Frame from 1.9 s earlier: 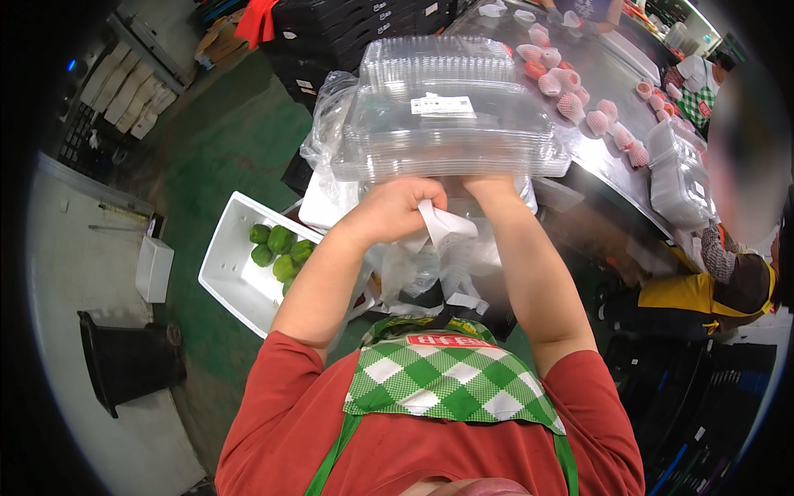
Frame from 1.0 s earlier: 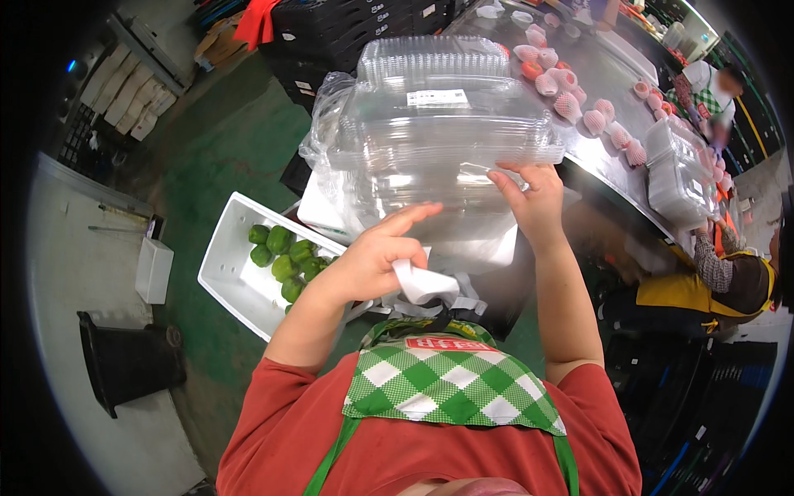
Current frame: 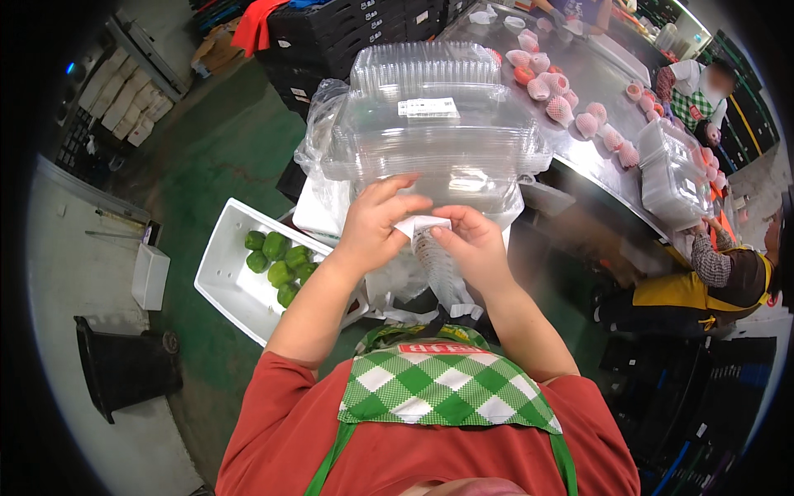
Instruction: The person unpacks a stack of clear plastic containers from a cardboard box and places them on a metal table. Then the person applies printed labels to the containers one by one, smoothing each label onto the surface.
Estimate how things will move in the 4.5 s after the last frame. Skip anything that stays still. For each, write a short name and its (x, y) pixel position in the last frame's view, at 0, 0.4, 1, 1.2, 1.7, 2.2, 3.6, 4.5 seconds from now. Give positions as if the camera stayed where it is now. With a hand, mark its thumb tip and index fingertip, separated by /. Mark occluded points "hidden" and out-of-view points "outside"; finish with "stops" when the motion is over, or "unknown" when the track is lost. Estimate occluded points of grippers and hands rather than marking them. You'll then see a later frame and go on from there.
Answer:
long white strip of labels: (432, 246) (448, 231) (438, 230) (443, 231) (441, 240) (435, 289) (437, 231) (437, 233)
white printed label: hidden (452, 213) (431, 162) hidden hidden hidden hidden hidden
left hand: (417, 224)/(421, 212) (421, 223)/(421, 213) (401, 211)/(404, 201) (412, 213)/(413, 205) (414, 220)/(414, 214) (421, 283)/(414, 275) (414, 215)/(403, 212) (400, 212)/(410, 207)
right hand: (433, 231)/(431, 215) (475, 216)/(478, 207) (437, 139)/(442, 123) (432, 149)/(439, 135) (469, 185)/(478, 162) (472, 196)/(483, 179) (456, 217)/(458, 208) (451, 159)/(455, 147)

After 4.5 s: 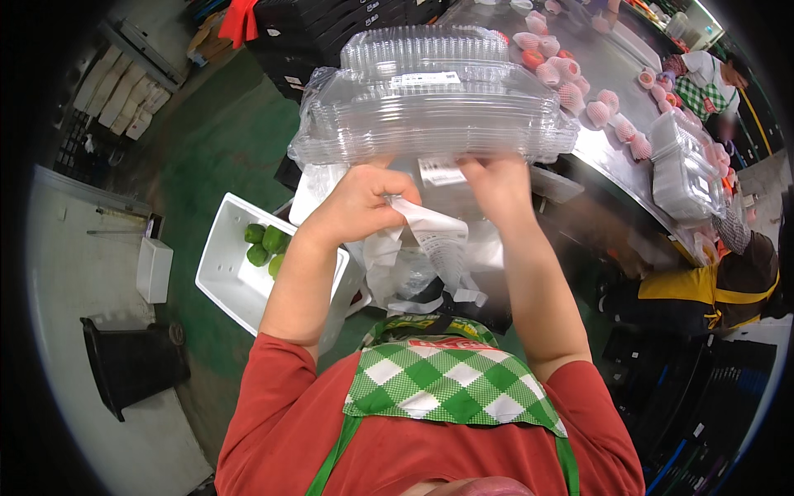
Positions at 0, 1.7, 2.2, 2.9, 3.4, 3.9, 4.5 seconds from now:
long white strip of labels: (442, 238) (445, 269) (443, 234) (434, 235) (425, 242) stops
white printed label: hidden hidden hidden hidden hidden (476, 208) (439, 185)
left hand: (402, 216)/(413, 211) (426, 270)/(419, 265) (413, 215)/(389, 219) (404, 211)/(382, 216) (408, 215)/(418, 207) (406, 218)/(409, 214) (412, 217)/(406, 218)
right hand: (457, 156)/(460, 141) (478, 187)/(491, 173) (488, 212)/(504, 188) (468, 229)/(475, 211) (437, 223)/(438, 214) (494, 201)/(496, 200) (454, 180)/(458, 173)

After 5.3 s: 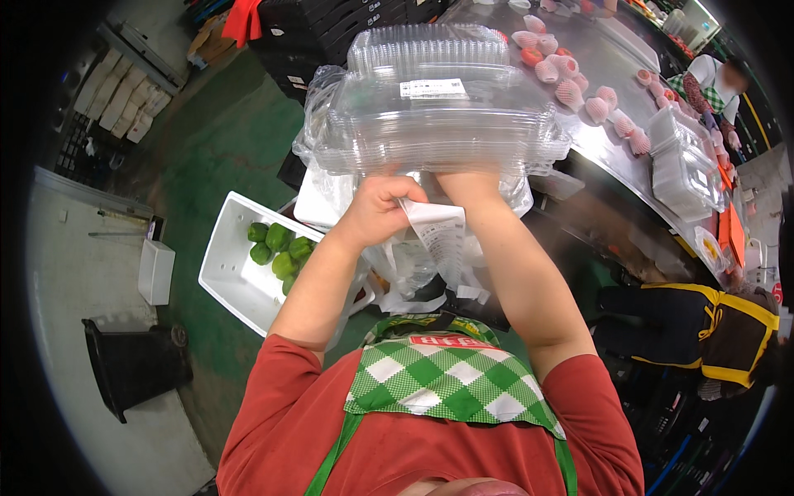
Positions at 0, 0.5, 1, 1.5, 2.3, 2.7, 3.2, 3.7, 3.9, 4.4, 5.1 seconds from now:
stack of clear clamshell containers: (438, 102) (439, 101) (447, 94) (444, 94) (446, 98) (446, 98) (446, 98) (435, 91) (439, 83) (654, 82) (709, 148)
long white strip of labels: (440, 233) (439, 231) (433, 231) (421, 237) (438, 249) (447, 232) (438, 235) (440, 245) (441, 232) (412, 216) (390, 233)
left hand: (421, 213)/(421, 209) (425, 210)/(425, 205) (421, 208)/(416, 205) (414, 217)/(400, 222) (418, 242)/(410, 244) (425, 226)/(421, 226) (417, 222)/(412, 218) (432, 225)/(419, 218) (422, 209)/(415, 204) (390, 182)/(382, 185) (359, 182)/(347, 196)
right hand: (429, 138)/(442, 114) (478, 200)/(484, 181) (462, 190)/(476, 172) (461, 175)/(479, 165) (463, 170)/(483, 163) (471, 162)/(484, 154) (475, 205)/(491, 156) (469, 126)/(455, 73) (479, 98)/(470, 68) (692, 140)/(688, 138) (709, 180)/(703, 181)

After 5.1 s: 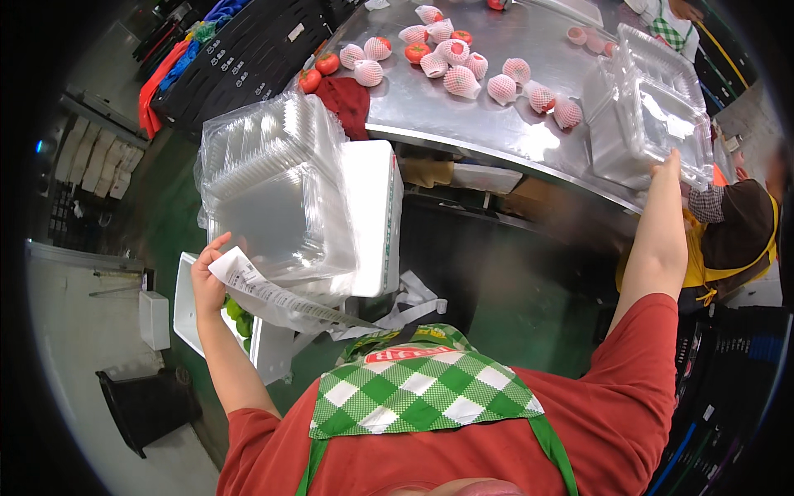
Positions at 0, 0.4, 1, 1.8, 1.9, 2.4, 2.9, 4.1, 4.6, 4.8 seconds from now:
stack of clear clamshell containers: (664, 102) (652, 95) (649, 107) (654, 107) (650, 106) (650, 102) (649, 103) (642, 106) (639, 107) (637, 109)
right hand: (669, 141)/(664, 143) (693, 123)/(684, 132) (670, 141)/(674, 152) (646, 136)/(656, 118) (651, 135)/(657, 112) (654, 135)/(643, 123) (637, 149)/(655, 132) (664, 137)/(687, 145) (636, 116)/(642, 95) (641, 113)/(642, 91)

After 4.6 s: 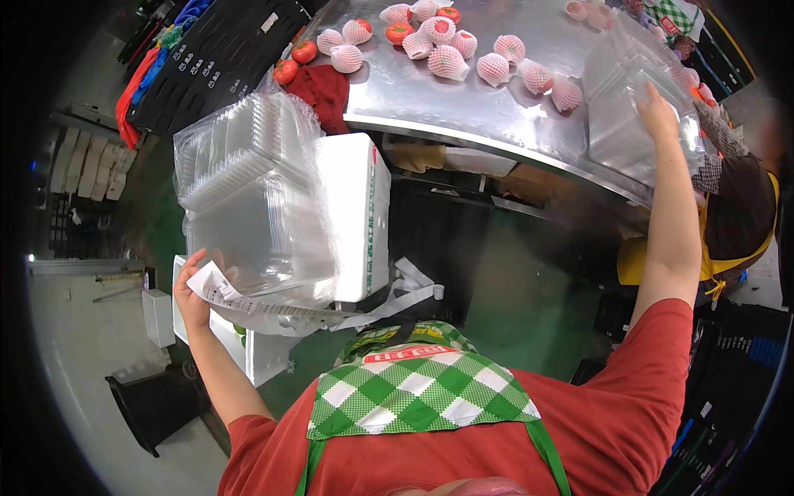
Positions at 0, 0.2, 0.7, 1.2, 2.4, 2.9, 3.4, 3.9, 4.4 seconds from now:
long white strip of labels: (241, 300) (239, 299) (240, 295) (248, 286) (218, 330) (246, 318) (250, 313) (250, 349) (241, 302)
single clear clamshell container: (253, 198) (253, 198) (253, 198) (253, 198) (253, 198) (253, 198) (253, 198) (244, 195) (236, 187)
white printed label: hidden hidden hidden hidden (218, 328) (242, 230) (247, 232) (240, 230) (231, 205)
left hand: (207, 269)/(204, 280) (208, 270)/(205, 282) (212, 270)/(208, 280) (222, 259)/(223, 255) (221, 314)/(213, 311) (231, 300)/(227, 300) (232, 301)/(231, 299) (245, 342)/(237, 337) (225, 289)/(223, 290)
right hand: (642, 103)/(648, 80) (647, 100)/(649, 76) (628, 108)/(637, 95) (318, 277)/(311, 245) (222, 326)/(214, 321) (241, 219)/(252, 212) (278, 224)/(281, 196) (288, 264)/(290, 218) (236, 235)/(233, 205)

